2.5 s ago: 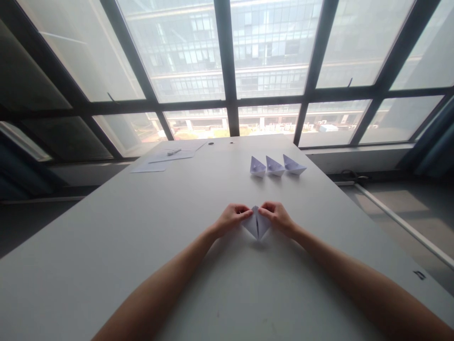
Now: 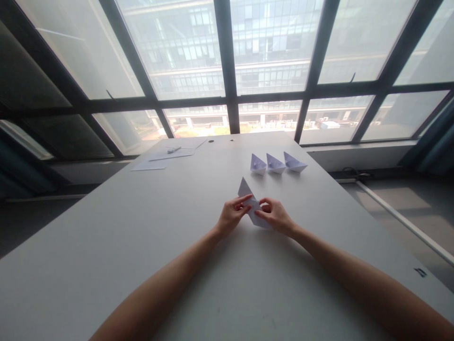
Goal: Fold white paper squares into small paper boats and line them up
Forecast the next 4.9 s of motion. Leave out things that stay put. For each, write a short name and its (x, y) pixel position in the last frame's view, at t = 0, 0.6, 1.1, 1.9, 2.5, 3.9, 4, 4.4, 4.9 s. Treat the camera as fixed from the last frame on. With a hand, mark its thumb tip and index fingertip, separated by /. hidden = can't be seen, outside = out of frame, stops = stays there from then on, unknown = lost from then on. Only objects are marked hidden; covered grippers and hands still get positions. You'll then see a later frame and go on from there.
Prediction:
white origami boat paper: (252, 202) (250, 198) (260, 211) (254, 210) (253, 211) (255, 208) (252, 205) (236, 171) (239, 166)
left hand: (253, 207)/(252, 195) (255, 208)/(248, 187) (258, 213)/(258, 197) (252, 207)/(254, 191) (253, 208)/(253, 203) (248, 207)/(246, 207) (246, 203)/(243, 204) (230, 167)/(229, 169) (227, 162)/(225, 163)
right hand: (255, 211)/(256, 208) (253, 213)/(253, 207) (258, 206)/(261, 209) (255, 208)/(258, 209) (258, 208)/(263, 211) (274, 192)/(275, 186) (279, 189)/(277, 186) (276, 191)/(274, 191) (276, 189)/(272, 191)

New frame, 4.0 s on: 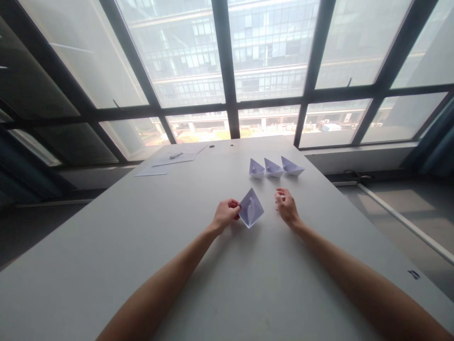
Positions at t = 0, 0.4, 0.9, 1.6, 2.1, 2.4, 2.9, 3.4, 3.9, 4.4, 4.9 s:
white origami boat paper: (250, 208) (236, 175) (239, 171) (239, 171) (239, 171) (239, 171) (239, 171) (239, 171) (239, 171) (239, 169) (259, 199)
left hand: (244, 207)/(242, 207) (230, 172)/(229, 173) (227, 166)/(225, 167) (252, 214)/(246, 200) (254, 216)/(249, 202) (253, 216)/(249, 202) (252, 215)/(249, 202) (251, 215)/(249, 202) (249, 212)/(249, 197) (238, 177)/(236, 175) (264, 214)/(261, 219)
right hand: (277, 192)/(275, 190) (274, 195)/(272, 194) (273, 192)/(270, 195) (261, 207)/(260, 196) (259, 213)/(259, 200) stops

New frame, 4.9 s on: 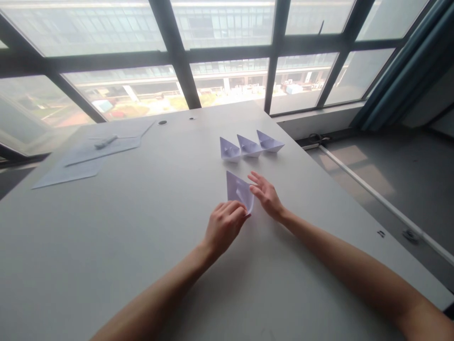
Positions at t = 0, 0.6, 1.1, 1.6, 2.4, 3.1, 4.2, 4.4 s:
white origami boat paper: (240, 193) (246, 211) (243, 219) (234, 212) (244, 222) (243, 224) (243, 217) (246, 212)
left hand: (249, 214)/(246, 219) (246, 214)/(250, 218) (234, 198)/(234, 200) (214, 189)/(214, 191) (242, 209)/(242, 208) (243, 213)/(250, 209) (244, 214)/(239, 198) (241, 207)/(238, 197)
right hand: (251, 186)/(250, 172) (244, 197)/(240, 200) (245, 200)/(240, 201) (253, 189)/(250, 190) (252, 190)/(257, 187) (254, 189)/(254, 195) (245, 204)/(242, 205) (257, 214)/(267, 218)

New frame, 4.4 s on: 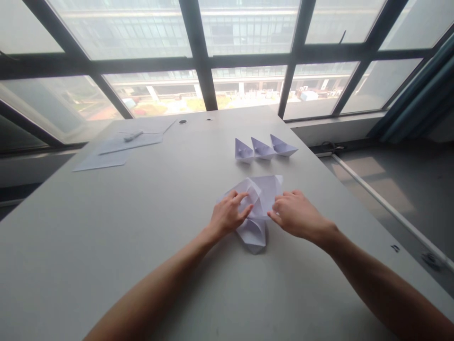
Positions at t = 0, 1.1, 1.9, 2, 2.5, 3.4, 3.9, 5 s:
white origami boat paper: (256, 210) (251, 238) (181, 238) (172, 236) (179, 223) (165, 243) (136, 251) (136, 251)
white origami boat paper: (244, 151) (244, 151) (244, 151) (244, 151) (244, 151) (244, 151) (244, 151) (223, 189)
left hand: (251, 206)/(249, 196) (241, 226)/(245, 208) (191, 237)/(190, 213) (183, 236)/(182, 212) (183, 200)/(178, 188) (185, 205)/(181, 192) (206, 184)/(209, 178) (210, 185)/(206, 182)
right hand: (267, 213)/(277, 218) (268, 201)/(266, 198) (244, 199)/(244, 189) (248, 187)/(247, 177) (249, 163)/(248, 152) (182, 282)/(173, 252) (194, 256)/(189, 246) (219, 227)/(214, 216)

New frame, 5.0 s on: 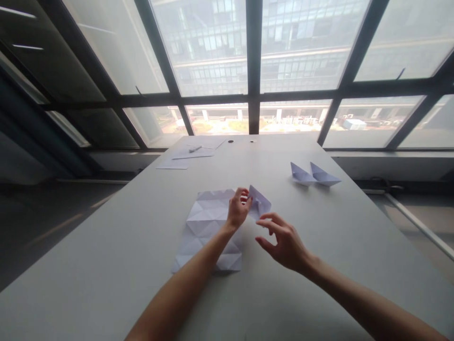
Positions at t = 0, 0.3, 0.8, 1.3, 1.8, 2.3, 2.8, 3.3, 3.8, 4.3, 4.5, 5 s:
white origami boat paper: (258, 203) (267, 227) (275, 228) (274, 225) (272, 234) (272, 219) (284, 208) (283, 205) (299, 243) (253, 265) (221, 222) (217, 226)
left hand: (253, 197)/(250, 193) (267, 209)/(267, 209) (260, 204)/(261, 208) (259, 202)/(253, 194) (267, 210)/(260, 191) (256, 200)/(245, 185) unknown
right hand: (260, 234)/(257, 223) (271, 212)/(265, 209) (280, 209)/(275, 213) (286, 205)/(281, 209) (282, 207)/(284, 210) (302, 198)/(303, 203) (314, 194)/(313, 198) (305, 224)/(322, 208) (342, 235)/(347, 217) (275, 227)/(271, 222) (249, 207)/(247, 208) (241, 216)/(240, 215)

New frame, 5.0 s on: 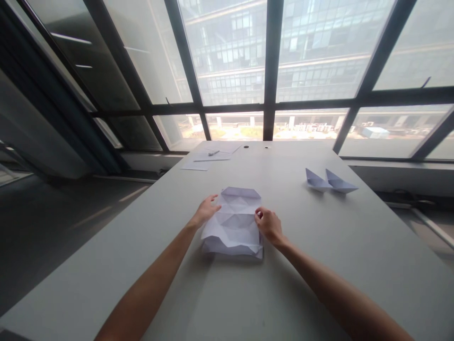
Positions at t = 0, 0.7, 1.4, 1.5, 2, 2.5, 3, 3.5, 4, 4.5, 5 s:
white origami boat paper: (234, 223) (236, 224) (232, 226) (232, 226) (233, 226) (225, 226) (220, 227) stops
white origami boat paper: (317, 181) (317, 181) (317, 181) (317, 181) (317, 181) (314, 176) (295, 191) (281, 222) (286, 221) (286, 217) (293, 222)
left hand: (220, 205)/(217, 196) (227, 224)/(226, 211) (222, 194)/(221, 192) (222, 195)/(222, 191) (256, 194)/(257, 195) (250, 196)/(253, 196) (271, 188)/(267, 184) (285, 206)/(285, 203) (289, 207)/(289, 208) (271, 195)/(272, 197) (285, 212)/(290, 212)
right hand: (257, 216)/(255, 215) (245, 235)/(250, 217) (245, 241)/(248, 218) unknown

